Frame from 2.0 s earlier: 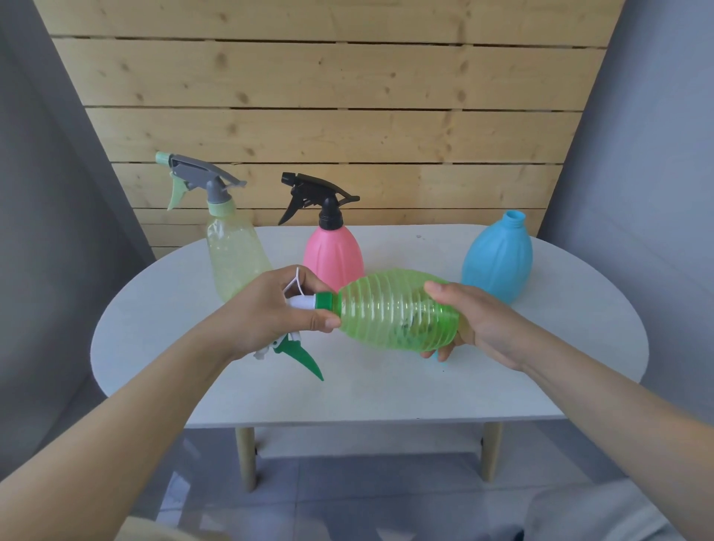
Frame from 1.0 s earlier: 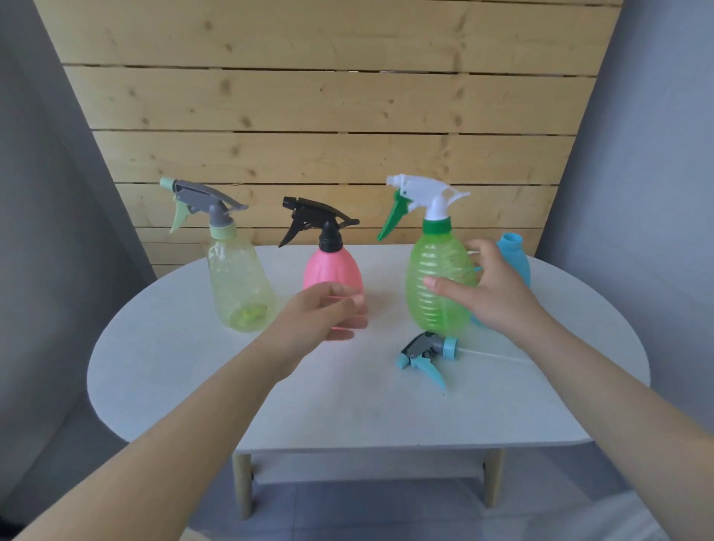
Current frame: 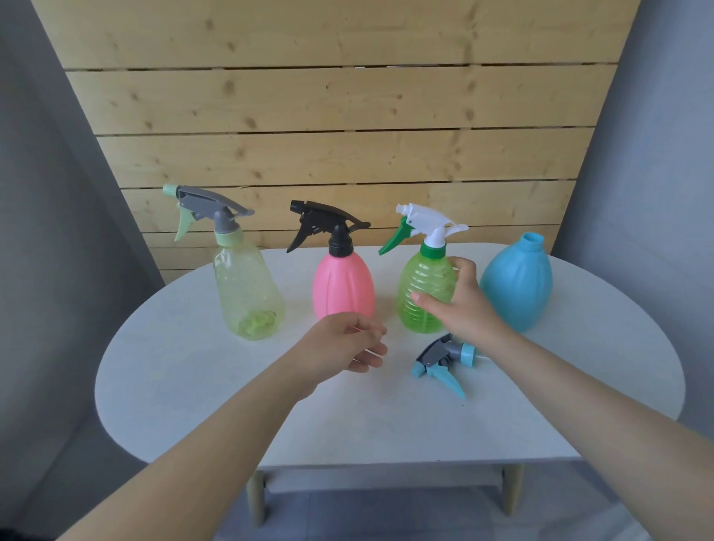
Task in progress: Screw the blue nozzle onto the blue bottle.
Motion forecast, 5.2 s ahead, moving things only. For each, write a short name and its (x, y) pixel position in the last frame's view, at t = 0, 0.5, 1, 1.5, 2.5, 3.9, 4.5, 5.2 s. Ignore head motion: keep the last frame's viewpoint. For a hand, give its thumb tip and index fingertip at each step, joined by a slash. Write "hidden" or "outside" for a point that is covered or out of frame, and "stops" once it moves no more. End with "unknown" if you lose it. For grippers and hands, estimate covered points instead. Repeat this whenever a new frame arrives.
blue bottle: (518, 283) (518, 283) (518, 283) (518, 283) (523, 322) (471, 355) (444, 365) (428, 344)
blue and grey spray nozzle: (443, 358) (443, 358) (454, 361) (434, 346) (345, 338) (342, 346) (352, 354) (319, 352)
left hand: (376, 333)/(384, 331) (394, 334)/(403, 337) (468, 339)/(444, 361) (457, 328)/(456, 334) (379, 336)/(368, 325) (382, 344)/(366, 328) (390, 354)/(383, 341) (364, 344)/(358, 328)
right hand: (411, 291)/(442, 258) (433, 312)/(464, 264) (472, 352)/(474, 338) (491, 321)/(495, 309) (503, 340)/(513, 270) (467, 390)/(431, 308) (435, 396)/(401, 306) (451, 307)/(426, 307)

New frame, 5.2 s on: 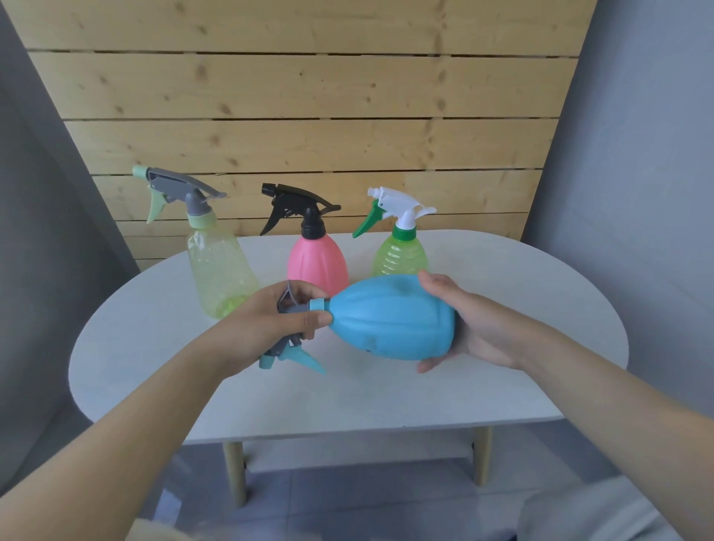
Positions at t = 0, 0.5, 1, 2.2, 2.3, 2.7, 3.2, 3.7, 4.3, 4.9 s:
blue bottle: (393, 318) (380, 309) (377, 306) (376, 316) (378, 315) (381, 306) (394, 321) (479, 305) (472, 271) (475, 272)
blue and grey spray nozzle: (290, 327) (278, 332) (278, 330) (278, 330) (279, 329) (284, 324) (294, 316) (429, 231) (474, 201) (479, 203)
left hand: (333, 319)/(328, 305) (321, 322)/(318, 312) (327, 320)/(316, 311) (319, 328)/(313, 313) (317, 326)/(314, 313) (321, 316)/(316, 314) (337, 318)/(328, 303) (378, 269)/(378, 260) (357, 303)/(365, 306) (364, 307)/(376, 310)
right hand: (412, 281)/(394, 285) (413, 287)/(390, 282) (413, 285)/(395, 276) (413, 315)/(398, 296) (418, 294)/(395, 302) (412, 310)/(403, 274) (421, 332)/(413, 283) (458, 317)/(471, 262) (458, 271)/(487, 240) (462, 276)/(490, 239)

